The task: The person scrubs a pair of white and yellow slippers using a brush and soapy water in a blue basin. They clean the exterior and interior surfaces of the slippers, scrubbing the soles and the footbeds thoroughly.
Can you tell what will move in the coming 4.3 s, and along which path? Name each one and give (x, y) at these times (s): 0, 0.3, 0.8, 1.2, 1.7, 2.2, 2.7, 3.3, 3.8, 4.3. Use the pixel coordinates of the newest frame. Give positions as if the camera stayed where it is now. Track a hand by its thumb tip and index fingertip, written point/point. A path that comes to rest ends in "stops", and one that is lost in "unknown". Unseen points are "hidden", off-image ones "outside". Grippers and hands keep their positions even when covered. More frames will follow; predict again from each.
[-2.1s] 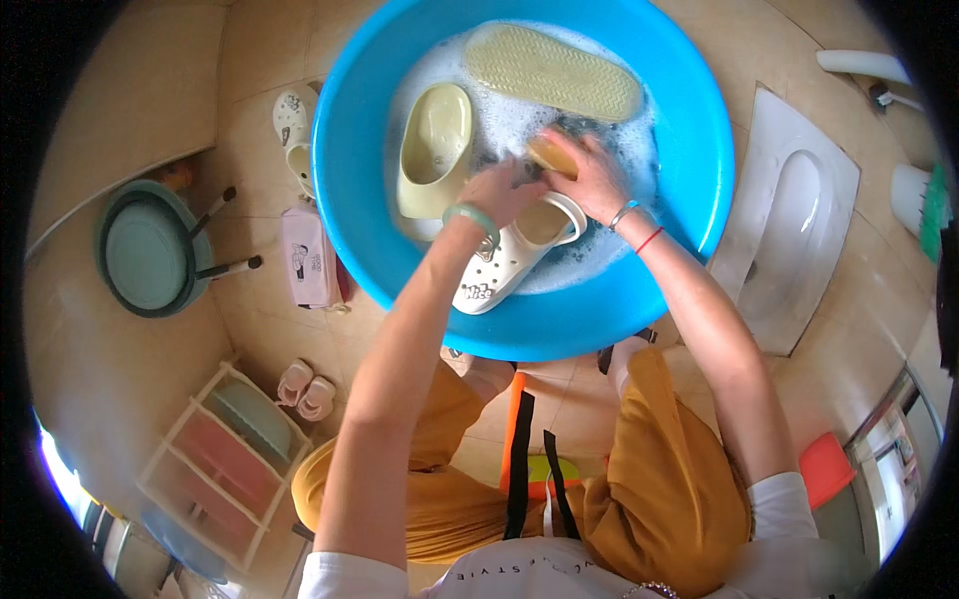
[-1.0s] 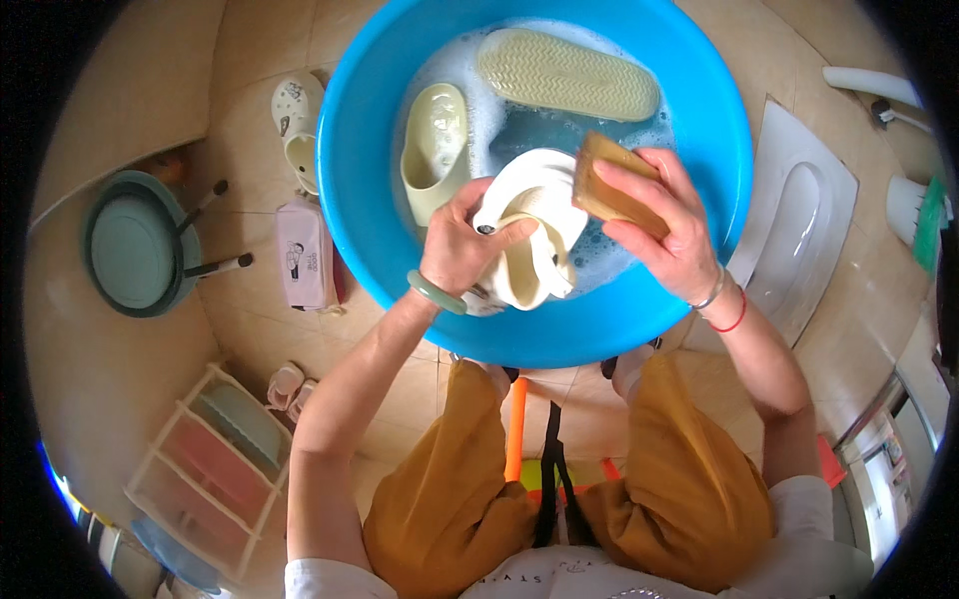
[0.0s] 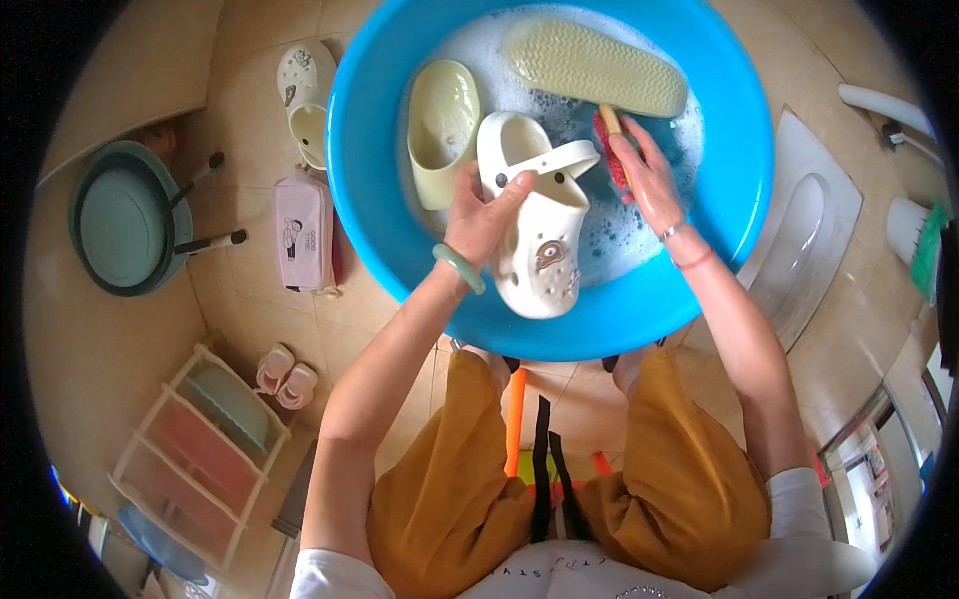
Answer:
white clog with bear charm: (533, 217) (557, 222) (555, 200) (523, 129) (592, 195) (556, 165) (564, 177) (578, 222) (607, 312) (638, 298)
wooden scrub brush with red bristles: (611, 145) (572, 167) (620, 147) (639, 127) (656, 148) (632, 134) (610, 218) hidden hidden hidden
left hand: (535, 177)/(502, 159) (555, 205)/(527, 156) (557, 192)/(530, 175) (540, 191)/(489, 132) (566, 223)/(533, 173) (554, 217)/(529, 210) (553, 182)/(551, 183) (567, 201)/(607, 197) (553, 297)/(629, 261) (596, 303)/(630, 228)
right hand: (613, 146)/(624, 124) (563, 193)/(566, 144) (613, 161)/(629, 126) (631, 144)/(640, 114) (665, 163)/(656, 136) (635, 148)/(628, 130) (610, 249)/(617, 221) (582, 217)/(597, 209) (587, 309)/(597, 275) (635, 290)/(621, 253)

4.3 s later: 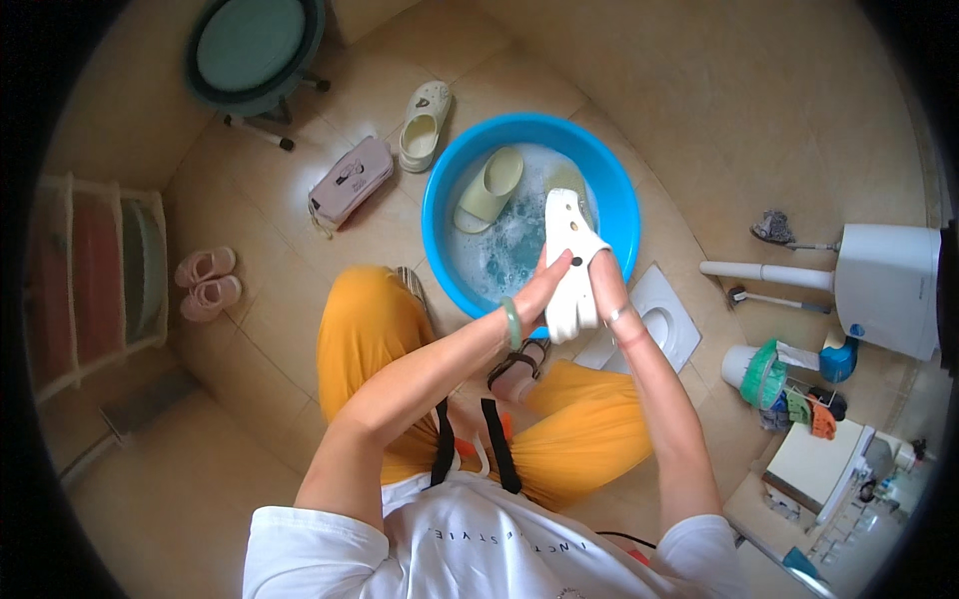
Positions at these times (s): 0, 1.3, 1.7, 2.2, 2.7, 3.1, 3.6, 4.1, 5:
white clog with bear charm: (571, 264) (576, 253) (592, 247) (591, 249) (571, 249) (568, 259) (555, 250) (547, 248) (533, 236)
wooden scrub brush with red bristles: hidden (601, 266) hidden hidden hidden hidden hidden (571, 248) (547, 270)
left hand: (566, 243)/(570, 245) (567, 236)/(564, 228) (589, 236)/(574, 228) (596, 236)/(582, 225) (571, 230)/(591, 241) (553, 233)/(581, 243) (544, 232)/(573, 244) (537, 230)/(566, 243) (520, 217)/(553, 229)
right hand: (577, 249)/(569, 245) (587, 270)/(584, 258) (599, 232)/(590, 235) (604, 232)/(595, 232) (578, 236)/(579, 234) (569, 253)/(573, 249) (563, 258)/(565, 259) (563, 259)/(563, 260) (552, 284)/(551, 274)

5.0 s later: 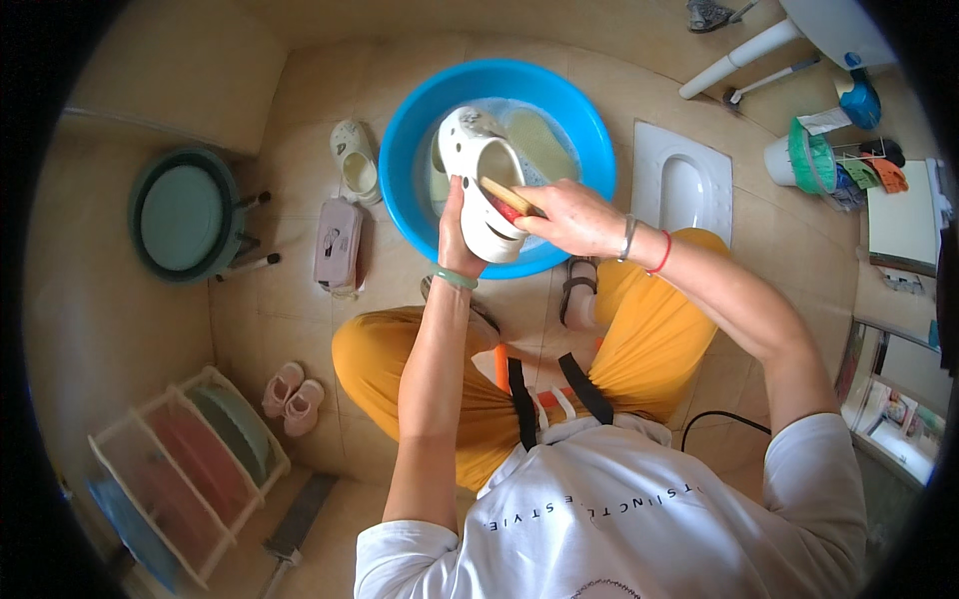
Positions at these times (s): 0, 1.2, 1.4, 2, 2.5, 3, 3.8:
white clog with bear charm: (482, 183) (495, 184) (511, 184) (499, 186) (498, 189) (504, 182) (480, 184)
wooden scrub brush with red bristles: (508, 202) (515, 170) hidden hidden hidden hidden (510, 191)
left hand: (458, 177)/(496, 164) (475, 179)/(513, 167) (482, 174)/(521, 165) (473, 178)/(509, 168) (480, 175)/(515, 166) (483, 173)/(517, 164) (466, 177)/(501, 167)
right hand: (519, 210)/(518, 202) (512, 187)/(517, 182) (506, 176)/(513, 173) (513, 187)/(515, 183) (512, 182)/(513, 174) (508, 176)/(512, 171) (518, 200)/(520, 197)

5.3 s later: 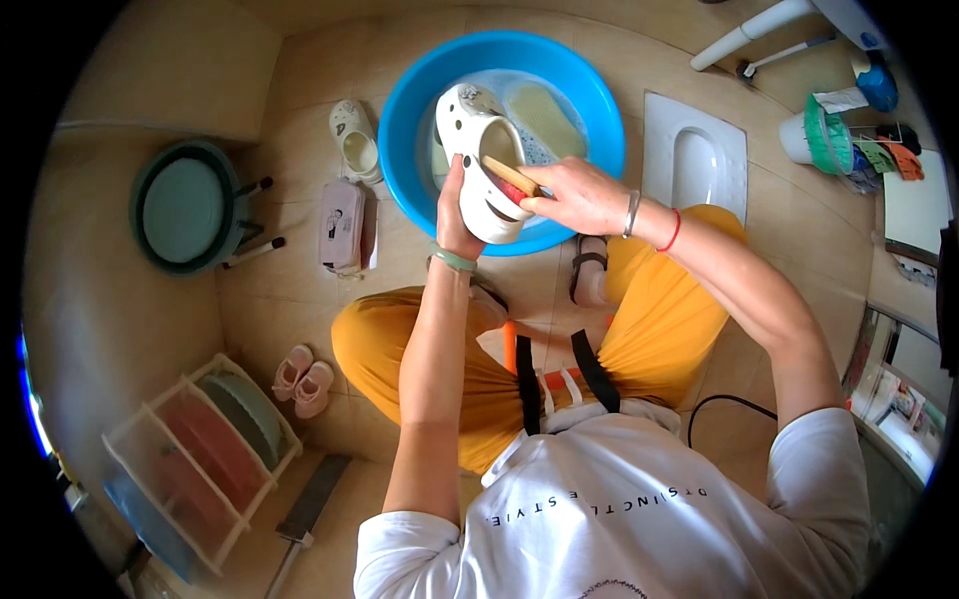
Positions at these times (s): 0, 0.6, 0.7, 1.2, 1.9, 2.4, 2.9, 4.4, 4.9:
white clog with bear charm: (481, 162) (505, 162) (512, 162) (510, 165) (477, 157) (472, 157) (477, 160) stops
wooden scrub brush with red bristles: (511, 181) hidden hidden hidden (506, 151) (510, 166) stops
left hand: (461, 157)/(499, 145) (479, 155)/(518, 144) (482, 153)/(521, 143) (476, 155)/(515, 144) (466, 155)/(498, 138) (463, 156)/(495, 142) (458, 157)/(495, 145) (452, 151)/(491, 141) (453, 150)/(489, 138)
right hand: (524, 194)/(526, 186) (512, 158)/(522, 155) (510, 155)/(520, 150) (513, 160)/(514, 155) (512, 166)/(513, 159) (518, 174)/(523, 172) stops

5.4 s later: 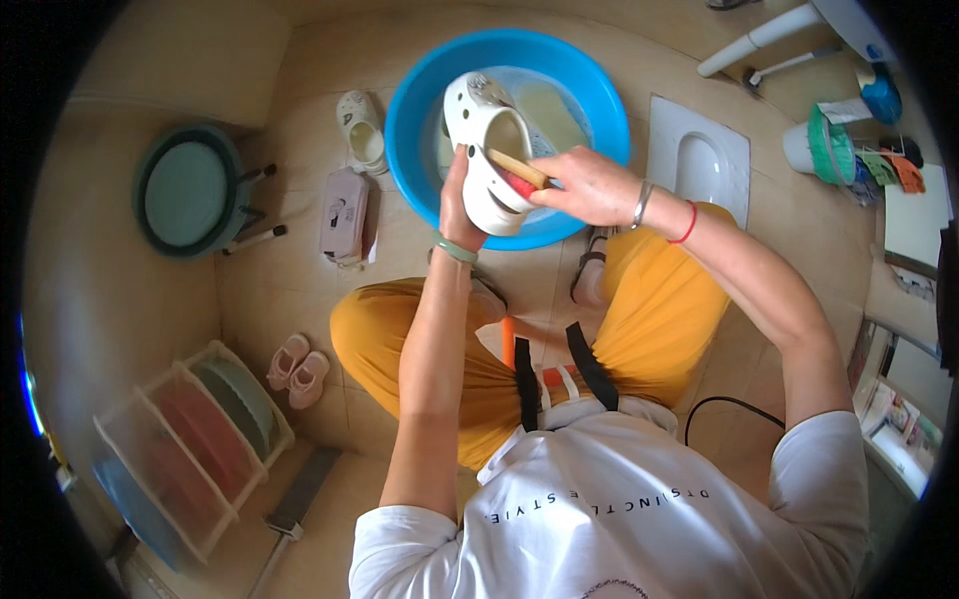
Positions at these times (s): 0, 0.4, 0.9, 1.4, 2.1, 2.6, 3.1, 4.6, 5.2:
white clog with bear charm: (487, 151) (506, 154) (507, 136) (477, 117) (523, 193) (526, 196) (522, 174) (519, 146) (496, 133)
wooden scrub brush with red bristles: (518, 174) (524, 149) (584, 94) (579, 108) (570, 126) (568, 136) (595, 135) (616, 120) (554, 173)
left hand: (458, 150)/(500, 140) (483, 144)/(528, 137) (467, 139)/(517, 119) (532, 164)/(508, 120) (485, 142)/(512, 128) (508, 154)/(518, 124) (540, 155)/(485, 111) (539, 169)/(548, 122) (478, 140)/(492, 137)
right hand: (531, 185)/(536, 181) (526, 160)/(535, 158) (636, 98)/(587, 96) (611, 137)/(570, 109) (576, 144)/(557, 104) (573, 176)/(547, 145) (578, 161)/(575, 119) (604, 124)/(602, 100) (548, 192)/(558, 147)

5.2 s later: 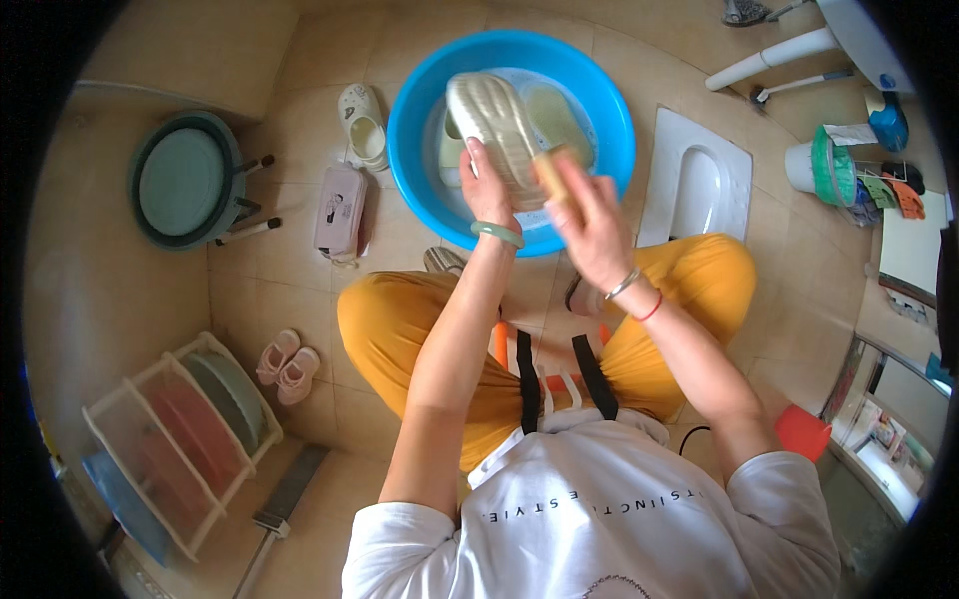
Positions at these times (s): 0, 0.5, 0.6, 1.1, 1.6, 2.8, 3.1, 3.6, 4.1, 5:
white clog with bear charm: (496, 138) (514, 144) (512, 145) (512, 152) (500, 136) (507, 165) (504, 172) (504, 180) (491, 179) (498, 171)
wooden scrub brush with red bristles: (557, 183) (527, 167) (521, 201) (514, 212) (568, 110) (544, 148) (521, 148) (514, 149) (534, 141) (524, 127)
left hand: (478, 144)/(491, 141) (485, 157)/(509, 146) (476, 162)/(505, 151) (476, 169)/(505, 164) (525, 168)/(514, 139) (508, 159)/(474, 151) (500, 175)/(485, 160) (495, 184)/(484, 163) (485, 194)/(464, 166) (487, 187)/(472, 140)
right hand: (550, 202)/(563, 155) (524, 177)/(526, 140) (510, 216)/(506, 172) (505, 224)/(500, 180) (558, 106)/(566, 87) (527, 149)/(550, 160) (514, 157)/(517, 126) (510, 161)/(505, 136) (524, 146)/(527, 125) (516, 136)/(517, 116)

